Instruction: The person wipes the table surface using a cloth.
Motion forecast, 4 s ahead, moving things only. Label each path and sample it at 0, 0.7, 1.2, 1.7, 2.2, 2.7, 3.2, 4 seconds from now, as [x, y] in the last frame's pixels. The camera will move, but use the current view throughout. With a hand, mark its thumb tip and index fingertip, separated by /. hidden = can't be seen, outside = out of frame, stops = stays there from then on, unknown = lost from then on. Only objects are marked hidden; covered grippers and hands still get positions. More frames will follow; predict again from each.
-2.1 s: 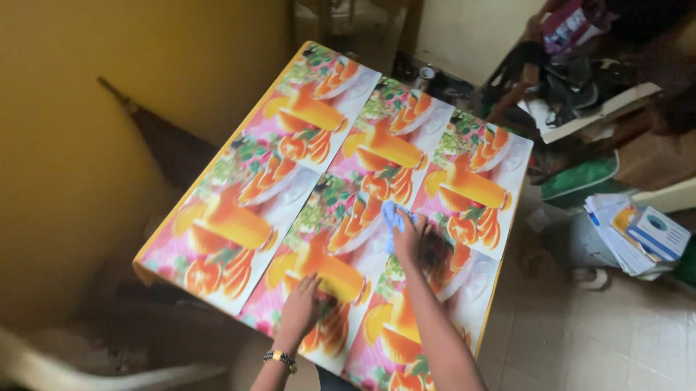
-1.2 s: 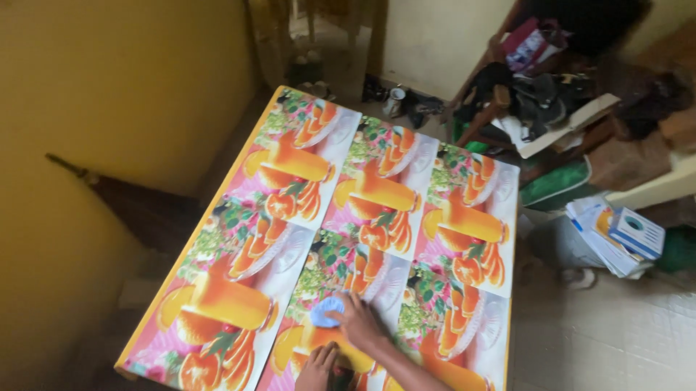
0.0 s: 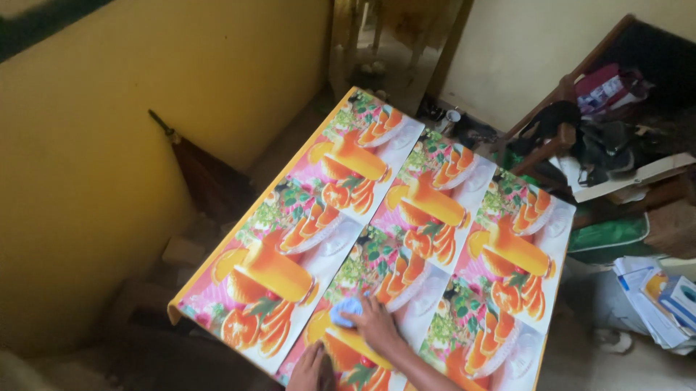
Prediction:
light blue cloth: [348, 311] [348, 321] [348, 362] outside [372, 358] [333, 378] [331, 300] [291, 265]
left hand: [323, 359]/[326, 342] outside outside outside outside/[322, 377] outside/[268, 377] [252, 345]/[259, 324] [248, 311]/[248, 290]
right hand: [359, 321]/[343, 313] [357, 332]/[343, 317] [352, 377]/[344, 363] outside [374, 371]/[366, 356] [332, 390]/[330, 373] [330, 313]/[327, 296] [296, 273]/[289, 263]

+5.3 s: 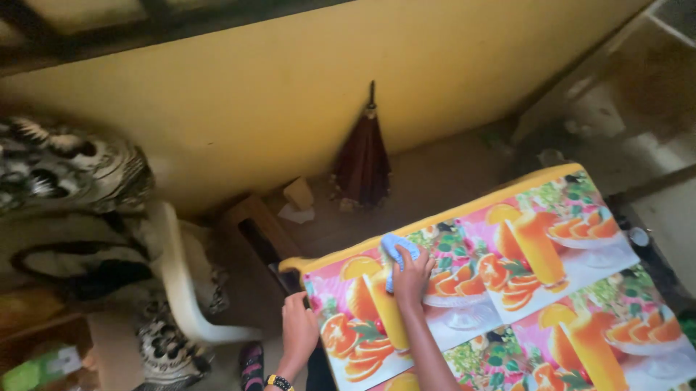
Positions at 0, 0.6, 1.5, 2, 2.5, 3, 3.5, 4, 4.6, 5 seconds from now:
light blue cloth: [398, 251] [407, 275] [371, 374] outside outside outside outside outside outside [605, 385]
left hand: [309, 310]/[305, 292] [309, 323]/[303, 312] [340, 335]/[350, 331] outside outside outside outside outside outside outside
right hand: [398, 266]/[399, 248] [398, 293]/[399, 274] [371, 390]/[372, 373] outside outside outside outside outside outside outside/[609, 382]

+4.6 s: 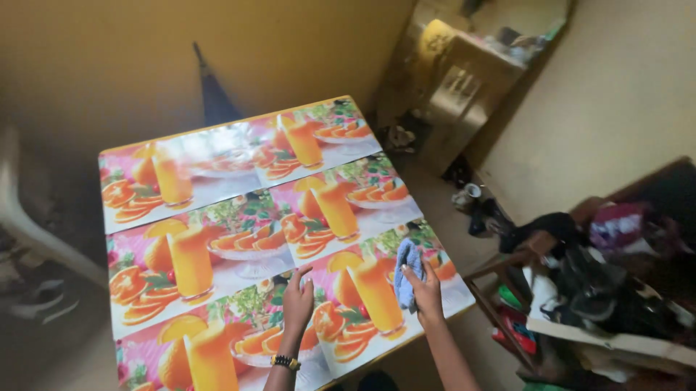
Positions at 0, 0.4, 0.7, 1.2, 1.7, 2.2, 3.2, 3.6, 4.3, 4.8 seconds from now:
light blue cloth: [407, 273] [318, 226] [322, 212] [299, 197] [388, 169] [421, 190] [398, 284] [326, 330] [377, 310] [489, 274]
left hand: [309, 281]/[308, 269] [305, 271]/[299, 257] [313, 266]/[310, 252] [319, 255]/[316, 237] [319, 251]/[312, 235] [326, 238]/[322, 228] [351, 349]/[339, 333] [346, 371]/[335, 348] [340, 352]/[328, 336] [350, 341]/[332, 326]
right hand: [405, 266]/[410, 254] [326, 232]/[320, 223] [330, 217]/[324, 211] [305, 206]/[300, 201] [388, 172]/[394, 162] [424, 185]/[436, 183] [404, 285]/[402, 268] [332, 340]/[322, 327] [378, 313]/[377, 302] [495, 276]/[492, 262]

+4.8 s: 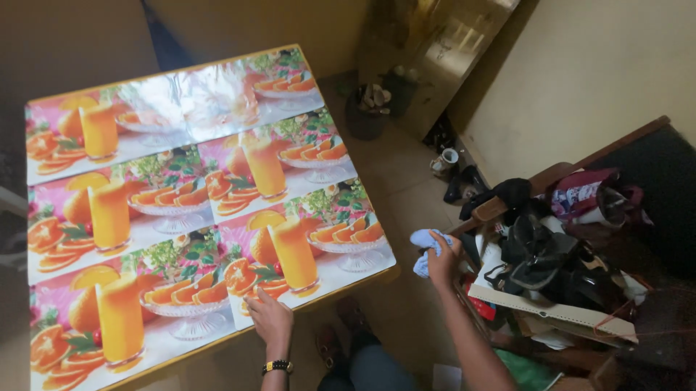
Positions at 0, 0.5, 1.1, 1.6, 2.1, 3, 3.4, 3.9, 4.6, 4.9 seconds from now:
light blue cloth: [427, 245] [405, 199] [453, 137] [411, 90] [313, 80] [277, 107] [236, 55] [205, 106] [232, 70] [264, 85]
left hand: [274, 300]/[256, 285] [360, 209]/[360, 200] [407, 140]/[406, 135] [363, 99]/[358, 93] [318, 110]/[310, 106] [303, 131]/[293, 132] [281, 122]/[272, 122] [269, 132]/[256, 133] [243, 111]/[236, 113] [264, 109]/[250, 114]
right hand: [433, 248]/[432, 233] [419, 195]/[414, 178] [466, 128]/[457, 119] [419, 82]/[417, 72] [320, 83]/[310, 72] [287, 104]/[276, 106] [246, 62]/[234, 55] [218, 104]/[204, 106] [228, 61]/[218, 67] [256, 76]/[244, 87]

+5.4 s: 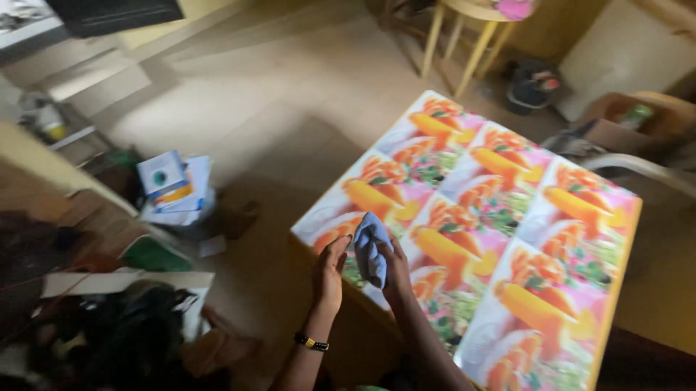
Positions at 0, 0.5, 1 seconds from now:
light blue cloth: [371, 249] [286, 213] [284, 166]
left hand: [331, 247]/[344, 237] [244, 220]/[258, 209] [250, 170]/[259, 162]
right hand: [379, 245]/[376, 232] [291, 204]/[287, 195] [288, 156]/[284, 152]

